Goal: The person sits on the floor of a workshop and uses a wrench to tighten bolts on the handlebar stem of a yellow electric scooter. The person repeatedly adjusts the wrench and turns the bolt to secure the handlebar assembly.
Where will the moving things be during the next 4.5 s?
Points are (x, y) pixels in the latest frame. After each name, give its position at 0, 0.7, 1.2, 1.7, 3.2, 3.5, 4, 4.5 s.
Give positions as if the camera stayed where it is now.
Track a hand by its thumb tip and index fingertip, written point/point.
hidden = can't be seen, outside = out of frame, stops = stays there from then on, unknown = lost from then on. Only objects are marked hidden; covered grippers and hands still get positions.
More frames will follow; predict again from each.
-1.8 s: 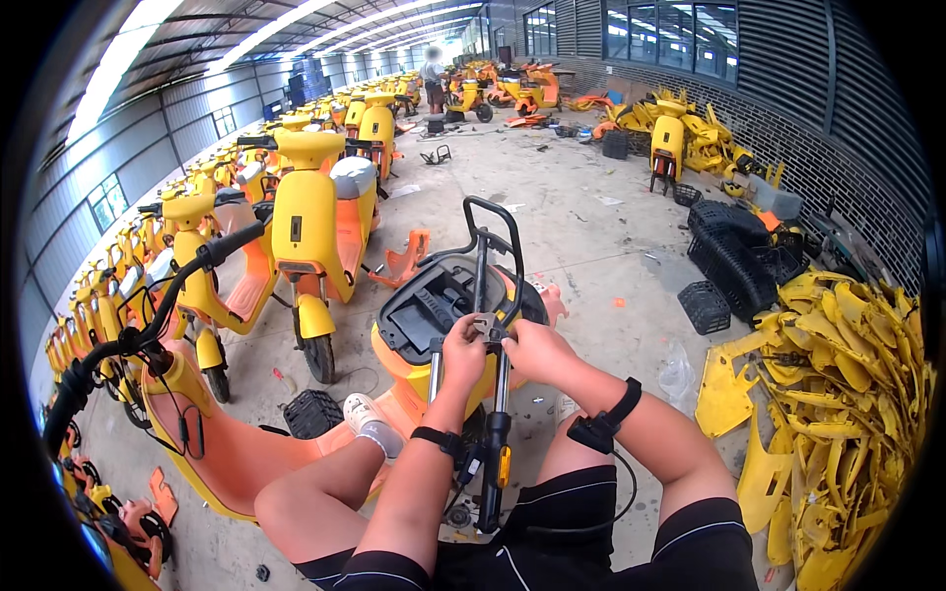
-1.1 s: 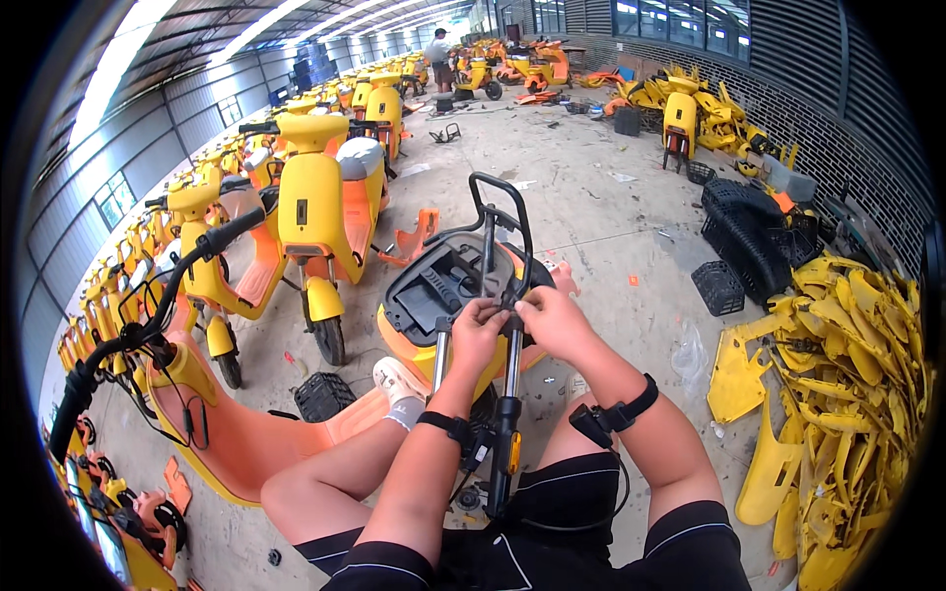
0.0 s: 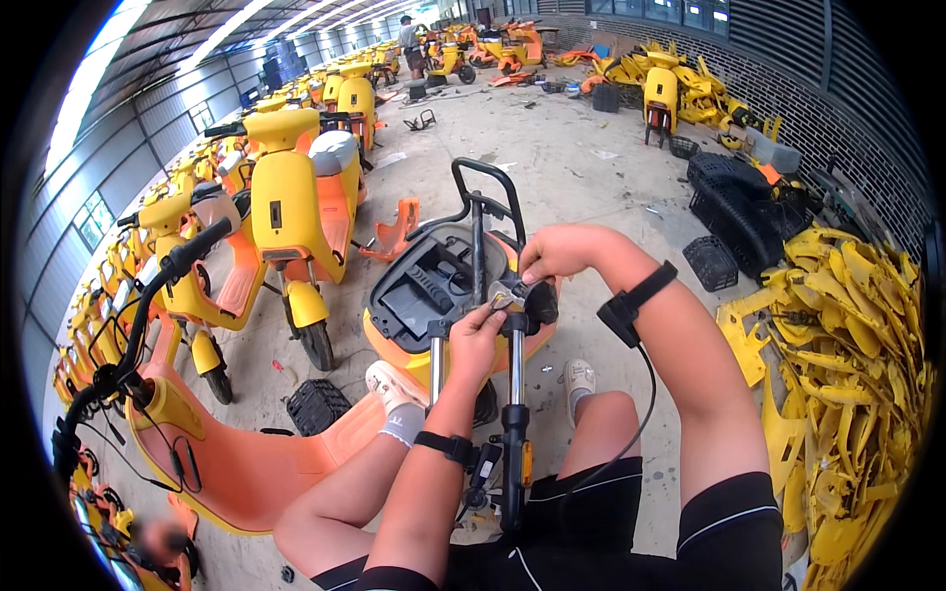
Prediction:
adjustable wrench: (523, 284) (507, 282) (482, 283) (484, 285) (461, 324) (451, 331) (527, 302) (510, 308)
left hand: (502, 312)/(505, 304) (495, 318)/(498, 309) (487, 317)/(490, 309) (481, 311)/(485, 305) (475, 311)/(476, 299) (470, 314)/(473, 305) (495, 312)/(494, 303) (489, 314)/(490, 302)
right hand: (529, 279)/(529, 280) (504, 277)/(508, 277) (477, 271)/(477, 269) (503, 272)/(502, 273) (453, 313)/(467, 306) (441, 323)/(460, 312) (535, 301)/(539, 299) (521, 310)/(522, 310)

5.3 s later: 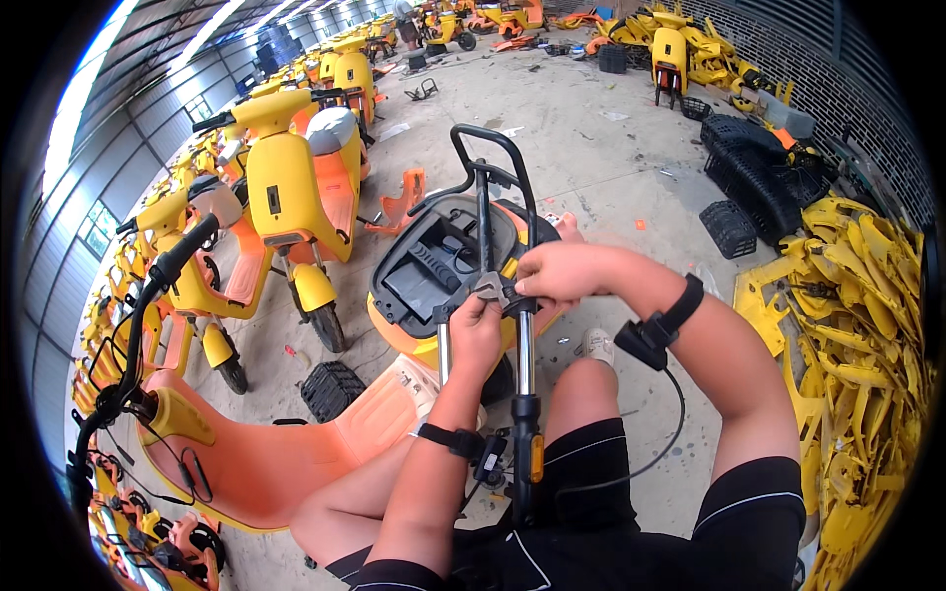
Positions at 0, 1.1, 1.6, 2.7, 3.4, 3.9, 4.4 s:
adjustable wrench: (510, 287) (476, 331) (461, 336) (436, 275) (554, 270) (528, 278) (521, 280)
left hand: (499, 298)/(504, 293) (479, 305)/(490, 282) (495, 313)/(498, 284) (499, 289)/(510, 281) (507, 291)/(515, 285) stops
right hand: (521, 288)/(535, 298) (470, 325)/(458, 325) (443, 348)/(438, 353) (403, 266)/(395, 265) (560, 283)/(572, 290) (540, 282)/(552, 281) (531, 280)/(546, 278)

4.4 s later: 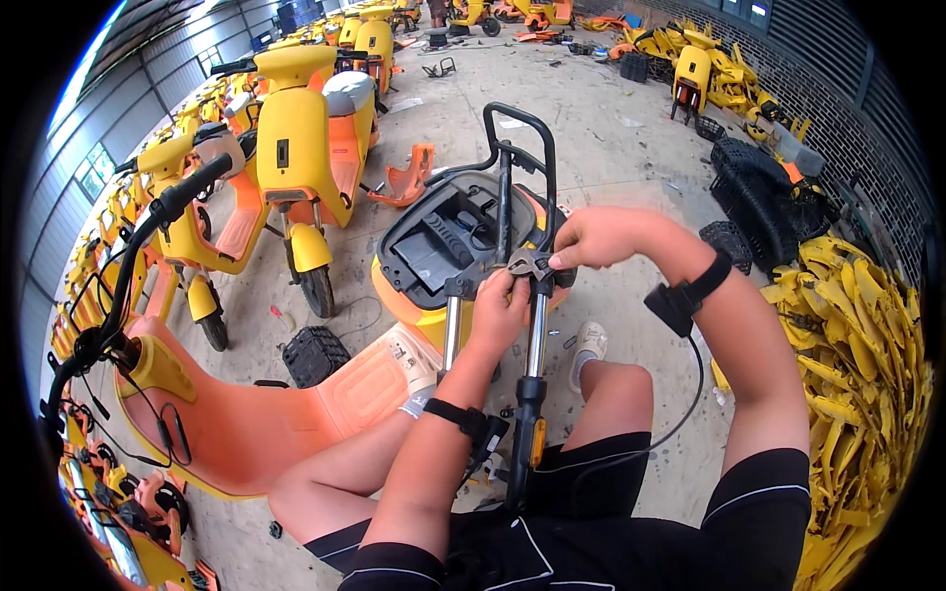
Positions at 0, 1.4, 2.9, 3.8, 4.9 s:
adjustable wrench: (544, 263) (566, 260) (539, 241) (503, 324) (451, 286)
right hand: (555, 265)/(567, 266) (571, 272)/(571, 278) (537, 232)/(537, 226) (495, 318)/(493, 316) (432, 281)/(431, 282)

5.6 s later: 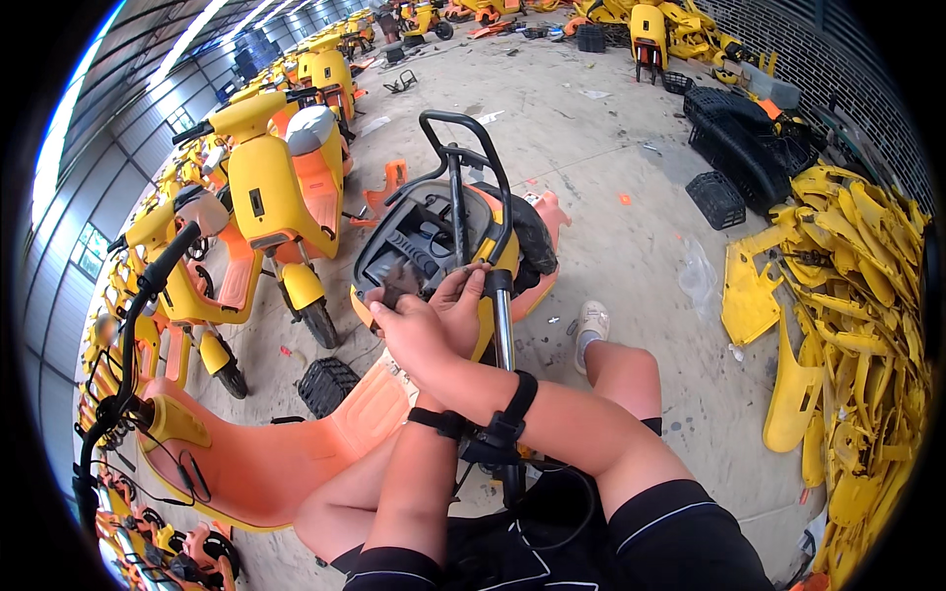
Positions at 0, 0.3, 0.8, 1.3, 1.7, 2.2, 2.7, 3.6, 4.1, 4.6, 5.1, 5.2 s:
adjustable wrench: (393, 291) (474, 258) (521, 265) (499, 251) (493, 253) (501, 248) (497, 242) (497, 255) (496, 303) (462, 328) (507, 255) (512, 258)
right hand: (374, 303)/(377, 302) (440, 284)/(437, 266) (532, 261)/(536, 260) (511, 247)/(512, 244) (504, 247)/(506, 244) (512, 242)/(512, 237) (500, 232)/(503, 230) (501, 253)/(512, 245) (496, 321)/(495, 307) (452, 335)/(456, 322) (517, 256)/(523, 262) (522, 256)/(530, 263)

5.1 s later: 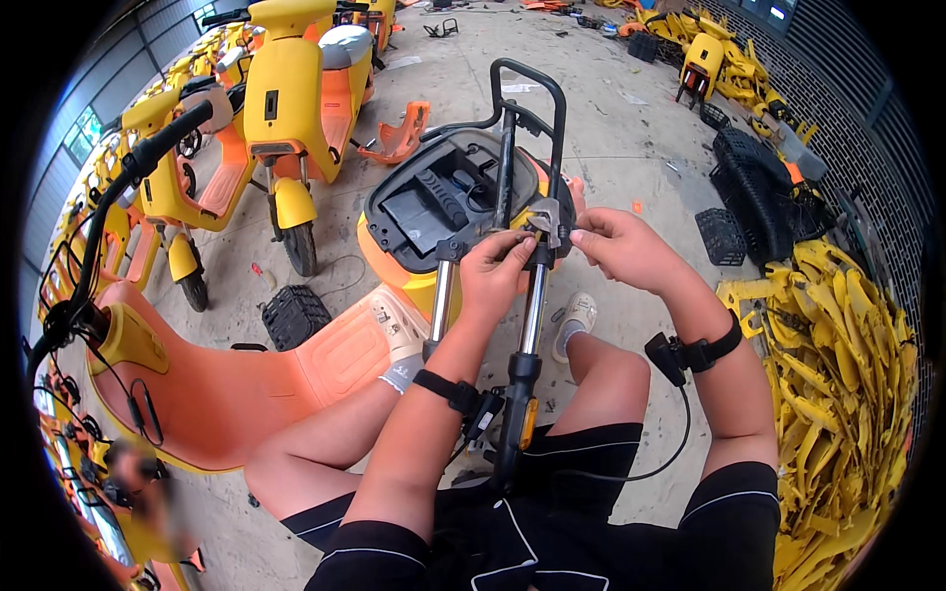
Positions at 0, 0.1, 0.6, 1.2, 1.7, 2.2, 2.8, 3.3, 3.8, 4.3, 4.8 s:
adjustable wrench: (562, 232) (563, 236) (554, 220) (542, 216) (549, 264) (515, 285) (559, 234) (554, 217) (554, 214) (549, 223) (551, 239)
right hand: (574, 237)/(574, 244) (576, 237)/(579, 246) (566, 220)/(570, 221) (547, 208)/(553, 204) (551, 278)/(545, 272) (511, 301)/(503, 277) (573, 230)/(581, 241) (561, 212)/(565, 220) (560, 208)/(564, 214) (556, 216)/(558, 213) (555, 234)/(567, 237)

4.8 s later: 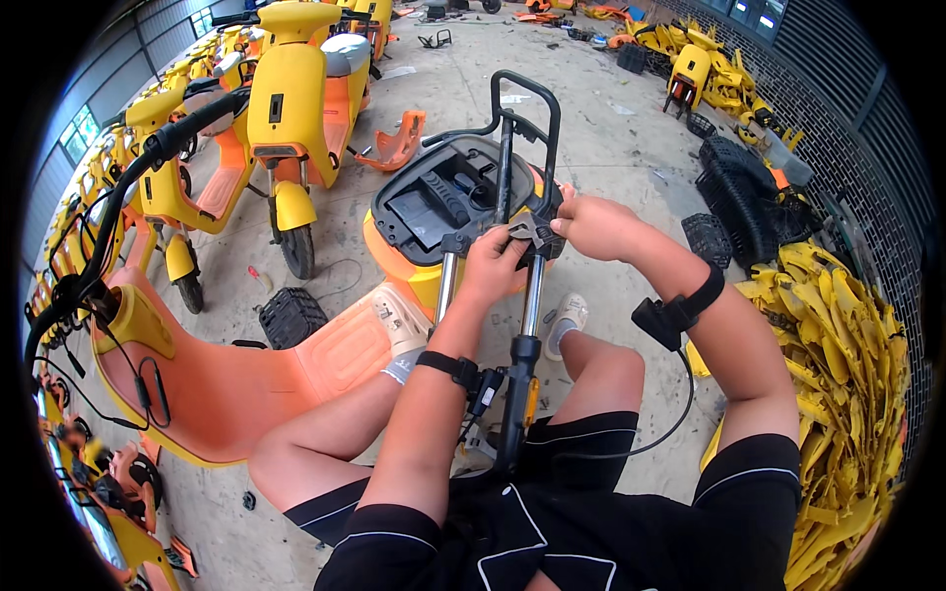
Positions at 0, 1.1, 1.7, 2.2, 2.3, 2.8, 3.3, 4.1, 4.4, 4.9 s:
left hand: (527, 240)/(528, 236) (481, 232)/(485, 225) (522, 253)/(515, 203) (515, 239)/(517, 228) (521, 237)/(521, 230) (525, 238)/(524, 232) (527, 238)/(528, 232) (527, 244)/(529, 241) (525, 241)/(526, 239) (524, 260)/(512, 233)
right hand: (554, 228)/(564, 232) (531, 253)/(559, 250) (526, 252)/(553, 253) (544, 247)/(568, 242) (557, 249)/(578, 240) (560, 248)/(561, 224) (567, 236)/(557, 211) (558, 235)/(537, 214) (554, 238)/(543, 219) (554, 239)/(545, 216)

